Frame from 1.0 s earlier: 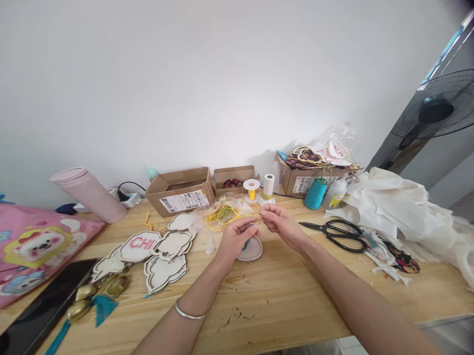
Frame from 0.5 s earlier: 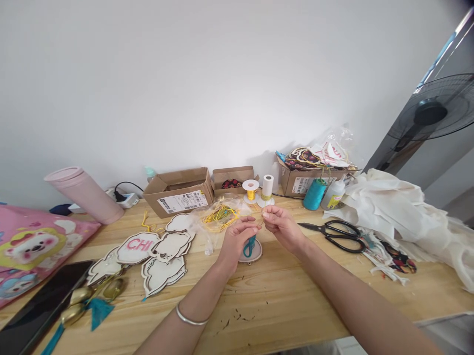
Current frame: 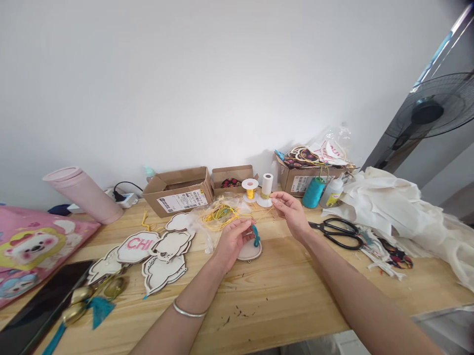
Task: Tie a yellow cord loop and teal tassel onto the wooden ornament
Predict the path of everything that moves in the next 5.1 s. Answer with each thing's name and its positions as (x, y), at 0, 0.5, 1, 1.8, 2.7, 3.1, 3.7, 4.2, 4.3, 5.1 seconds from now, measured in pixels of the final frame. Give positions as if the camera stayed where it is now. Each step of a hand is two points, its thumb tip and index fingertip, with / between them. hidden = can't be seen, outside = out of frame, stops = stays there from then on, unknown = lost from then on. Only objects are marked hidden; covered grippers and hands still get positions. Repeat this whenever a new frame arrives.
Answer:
teal tassel with thin yellow cord: (256, 236) (261, 249) (255, 243) (250, 243) (251, 238) (252, 239) (251, 239) (253, 236) (252, 236) (242, 240)
left hand: (253, 221)/(255, 223) (270, 233)/(266, 248) (258, 225)/(258, 235) (258, 223)/(256, 235) (251, 219)/(253, 226) (251, 220)/(251, 226) (249, 219)/(252, 226) (253, 224)/(255, 219) (252, 223)/(255, 220) (251, 224)/(255, 227)
right hand: (272, 199)/(270, 197) (260, 212)/(256, 207) (261, 221)/(256, 223) (254, 222)/(258, 224) (252, 220)/(252, 223) (253, 219)/(255, 220) (250, 226)/(248, 226) (253, 220)/(247, 221) (254, 221)/(247, 221) (255, 223)/(247, 222)

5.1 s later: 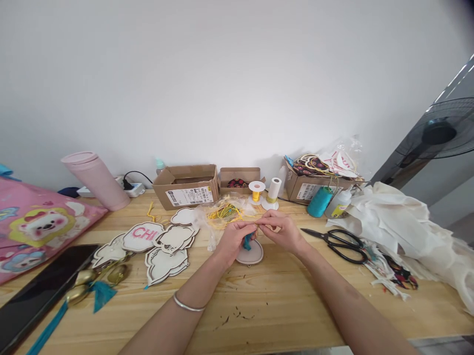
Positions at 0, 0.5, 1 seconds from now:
right hand: (261, 225)/(253, 224) (269, 221)/(264, 222) (267, 225)/(267, 228)

